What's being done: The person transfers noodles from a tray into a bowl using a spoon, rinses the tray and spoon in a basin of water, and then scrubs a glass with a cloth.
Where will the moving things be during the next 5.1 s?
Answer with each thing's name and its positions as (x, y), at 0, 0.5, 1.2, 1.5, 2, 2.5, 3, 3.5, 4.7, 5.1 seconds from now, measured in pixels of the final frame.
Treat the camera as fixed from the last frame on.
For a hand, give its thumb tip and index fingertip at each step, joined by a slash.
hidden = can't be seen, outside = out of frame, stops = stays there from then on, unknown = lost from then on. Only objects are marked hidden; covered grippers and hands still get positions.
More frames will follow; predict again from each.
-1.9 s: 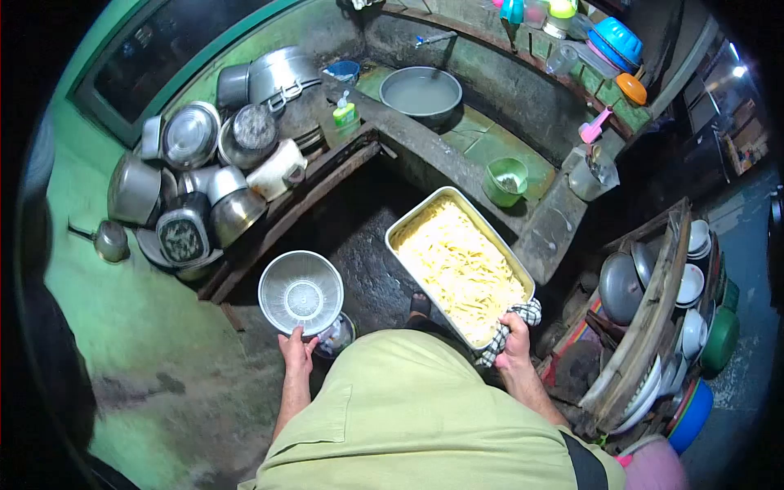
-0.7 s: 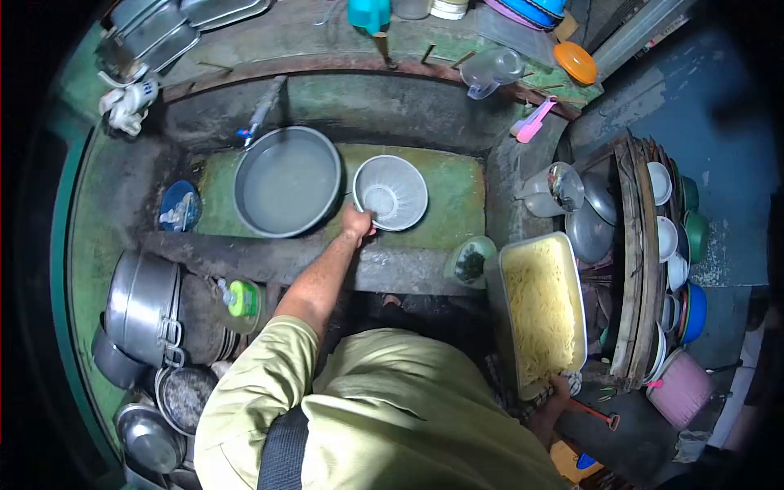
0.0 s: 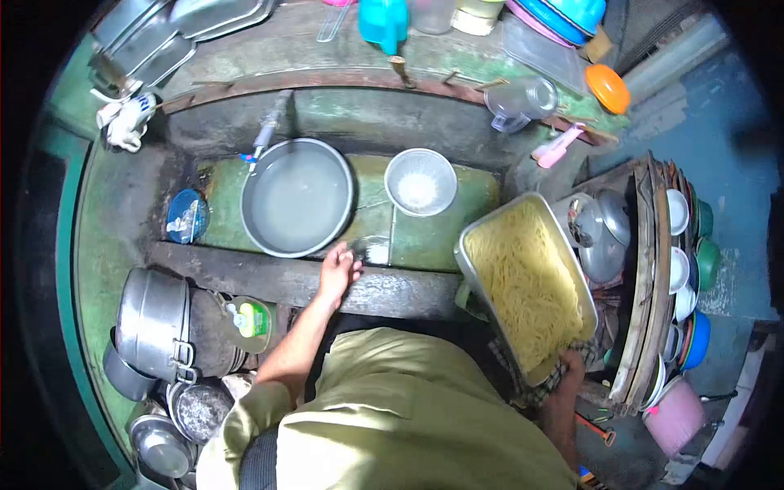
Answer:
rectangular metal noodle tray: (527, 285) (457, 191) (426, 177) (428, 175) (430, 180) (427, 182) (445, 192) (446, 189) (444, 190) (447, 196)
black-and-white checkered cloth: (545, 375) (500, 230) (470, 145) (468, 139) (469, 143) (443, 162) (456, 171) (453, 178) (472, 156) (480, 179)
left hand: (349, 252)/(346, 241) (281, 295)/(281, 285) (274, 303)/(280, 296) (273, 301)/(281, 293) (271, 302)/(281, 295) (282, 307)/(291, 299) (324, 283)/(334, 276) (341, 294)/(348, 284) (309, 302)/(320, 293) (326, 297)/(337, 289)
right hand: (566, 345)/(558, 336) (499, 205)/(496, 197) (459, 148)/(468, 137) (464, 155)/(465, 131) (468, 162)/(462, 137) (439, 203)/(434, 170) (440, 197)/(454, 169) (437, 199)/(461, 160) (458, 184)/(458, 155) (455, 178)/(477, 151)

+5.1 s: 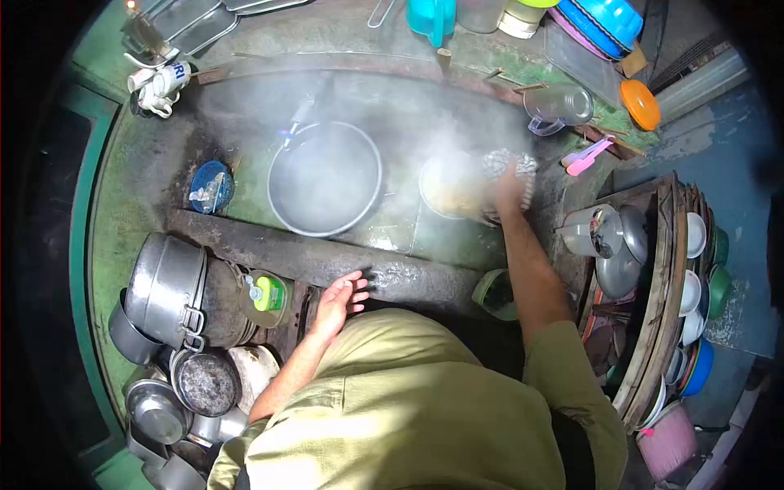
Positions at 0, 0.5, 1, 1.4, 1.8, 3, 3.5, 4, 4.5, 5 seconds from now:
rectangular metal noodle tray: (475, 192) (469, 197) (458, 183) (436, 183) (447, 168) (434, 190) (415, 187) (408, 188) (415, 191) (414, 190)
black-and-white checkered cloth: (510, 179) (489, 192) (480, 196) (450, 200) (468, 199) (392, 215) (402, 223) (378, 227) (379, 226) (384, 226)
left hand: (347, 278)/(358, 271) (357, 278)/(365, 271) (345, 283)/(354, 275) (326, 287)/(335, 278) (317, 286)/(326, 279) (410, 209)/(425, 219) (393, 211)/(390, 216) (376, 210)/(368, 213) (376, 212)/(372, 205) (384, 212)/(382, 203)
right hand: (485, 176)/(509, 152) (492, 209)/(488, 171) (475, 196)/(466, 194) (440, 176)/(450, 174) (497, 167)/(490, 169) (413, 228)/(415, 216) (449, 258)/(445, 238) (606, 218)/(603, 227) (604, 217)/(602, 222) (595, 241)/(599, 237)

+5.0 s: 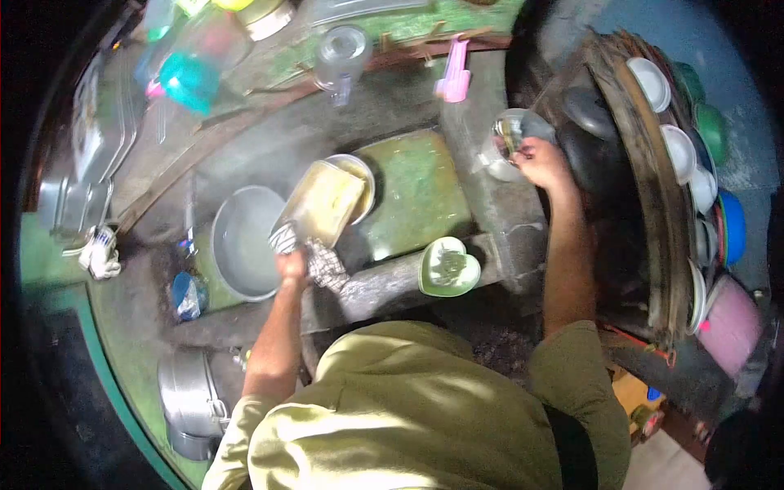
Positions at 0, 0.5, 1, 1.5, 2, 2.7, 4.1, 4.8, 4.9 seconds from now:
rectangular metal noodle tray: (320, 207) (316, 211) (315, 203) (323, 198) (301, 203) (301, 198) (307, 211) (289, 231) (285, 228)
black-and-white checkered cloth: (311, 255) (301, 259) (295, 260) (297, 258) (285, 249) (263, 235) (273, 229) (264, 246) (260, 244)
metal spoon: hidden (598, 131) (343, 244) (314, 226) (305, 209) (326, 190) hidden hidden hidden
left hand: (302, 244)/(299, 236) (295, 249)/(290, 236) (292, 257)/(287, 241) (298, 253)/(285, 241) (287, 244)/(271, 241) (277, 240)/(261, 231) (287, 232)/(271, 227) (277, 244)/(260, 234) (274, 245)/(259, 235)
right hand: (519, 153)/(525, 144) (609, 122)/(596, 113) (371, 288)/(370, 296) (325, 242)/(324, 240) (325, 218)/(326, 215) (336, 190)/(336, 190) (337, 235)/(340, 229) (312, 244)/(317, 240) (309, 252)/(318, 246)

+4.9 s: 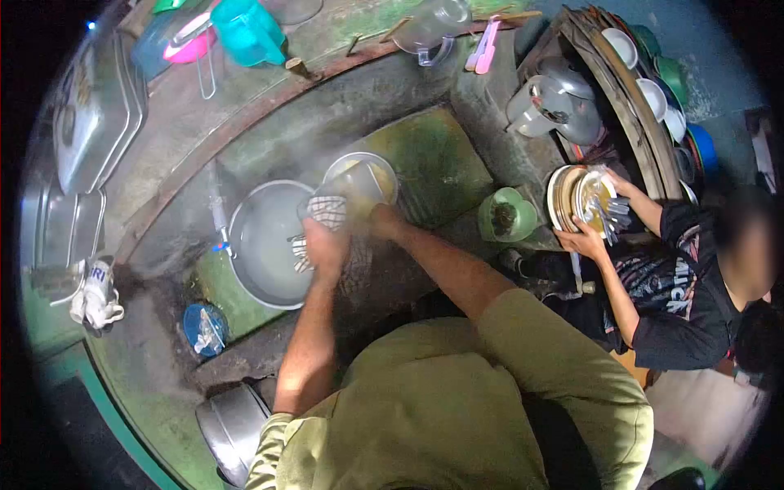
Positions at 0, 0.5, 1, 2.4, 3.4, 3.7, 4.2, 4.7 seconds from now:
rectangular metal noodle tray: (352, 200) (342, 191) (339, 171) (327, 170) (324, 190) (328, 185) (331, 190) (335, 176)
black-and-white checkered cloth: (323, 224) (317, 236) (304, 222) (288, 214) (287, 228) (296, 222) (295, 232) (290, 219)
metal spoon: hidden (363, 200) (349, 186) (337, 190) (350, 183) (338, 172) (341, 184) (351, 171)
left hand: (342, 221)/(318, 215) (320, 226)/(300, 222) (309, 216)/(287, 207) (289, 210)/(269, 196) (289, 232)/(266, 221) (299, 227)/(273, 217) (299, 234)/(274, 223) (316, 225)/(296, 213)
right hand: (369, 227)/(374, 220) (371, 211)/(373, 203) (377, 195)/(377, 194) (370, 201)/(365, 194) (367, 194)/(367, 190) (353, 183)/(351, 182) (354, 192)/(350, 194) (360, 181)/(359, 184)

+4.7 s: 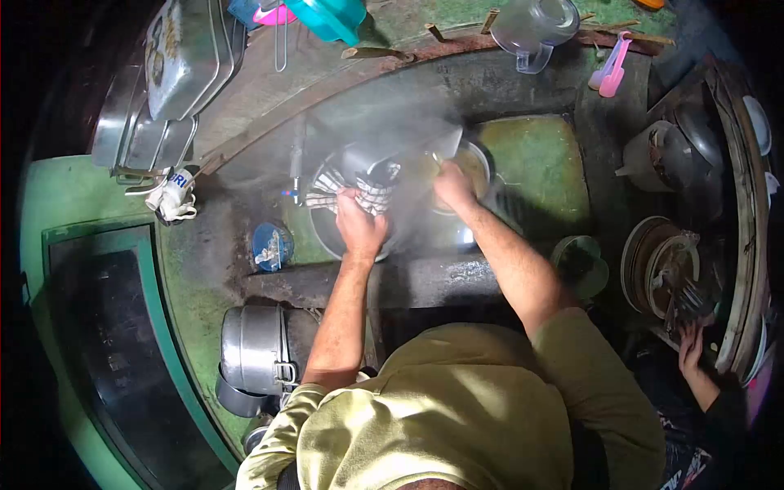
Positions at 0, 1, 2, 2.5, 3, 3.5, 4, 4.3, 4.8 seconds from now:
rectangular metal noodle tray: (404, 163) (403, 150) (424, 147) (423, 166) (429, 171) (424, 180) (427, 169) (429, 165) (428, 148)
black-and-white checkered cloth: (349, 191) (338, 175) (374, 188) (360, 206) (371, 207) (366, 195) (354, 183) (354, 177) (349, 173)
metal spoon: (437, 159) (444, 165) (421, 171) (406, 169) (419, 183) (431, 196) (457, 184) (454, 183) (456, 174)
left hand: (374, 203)/(354, 188) (362, 188)/(344, 177) (377, 178)/(358, 170) (361, 195)/(334, 169) (367, 198)/(341, 168) (368, 194)/(345, 173) (379, 201)/(360, 173) (386, 196)/(357, 159) (384, 189)/(353, 153)
right hand: (442, 172)/(443, 173) (456, 181)/(458, 175) (426, 179)/(427, 177) (425, 185)/(421, 183) (434, 210)/(418, 200) (447, 206)/(439, 199) (473, 201)/(463, 185) (462, 196)/(457, 182) (447, 180)/(449, 163)

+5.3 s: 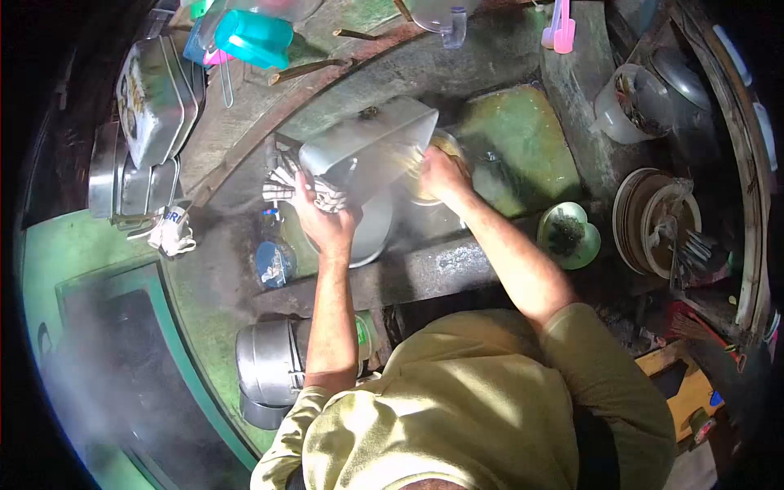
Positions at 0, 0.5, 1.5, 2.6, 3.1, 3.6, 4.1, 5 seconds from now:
rectangular metal noodle tray: (370, 148) (370, 144) (373, 158) (382, 185) (374, 177) (374, 177) (368, 166) (363, 179)
black-and-white checkered cloth: (303, 187) (310, 195) (327, 207) (343, 218) (309, 235) (332, 231) (353, 232) (327, 215)
metal spoon: (420, 153) (417, 144) (402, 147) (398, 173) (374, 177) (360, 188) (355, 185) (350, 192)
left hand: (338, 193)/(299, 168) (331, 193)/(292, 172) (321, 194)/(280, 169) (330, 210)/(324, 192) (299, 223)/(297, 215) (322, 219)/(317, 213) (349, 213)/(332, 215) (323, 209)/(311, 203)
right hand: (432, 168)/(430, 159) (420, 160)/(422, 152) (423, 159)/(420, 147) (420, 172)/(421, 166) (391, 176)/(393, 176) (375, 180)/(373, 181) (367, 174)/(372, 174) (364, 181)/(359, 182)

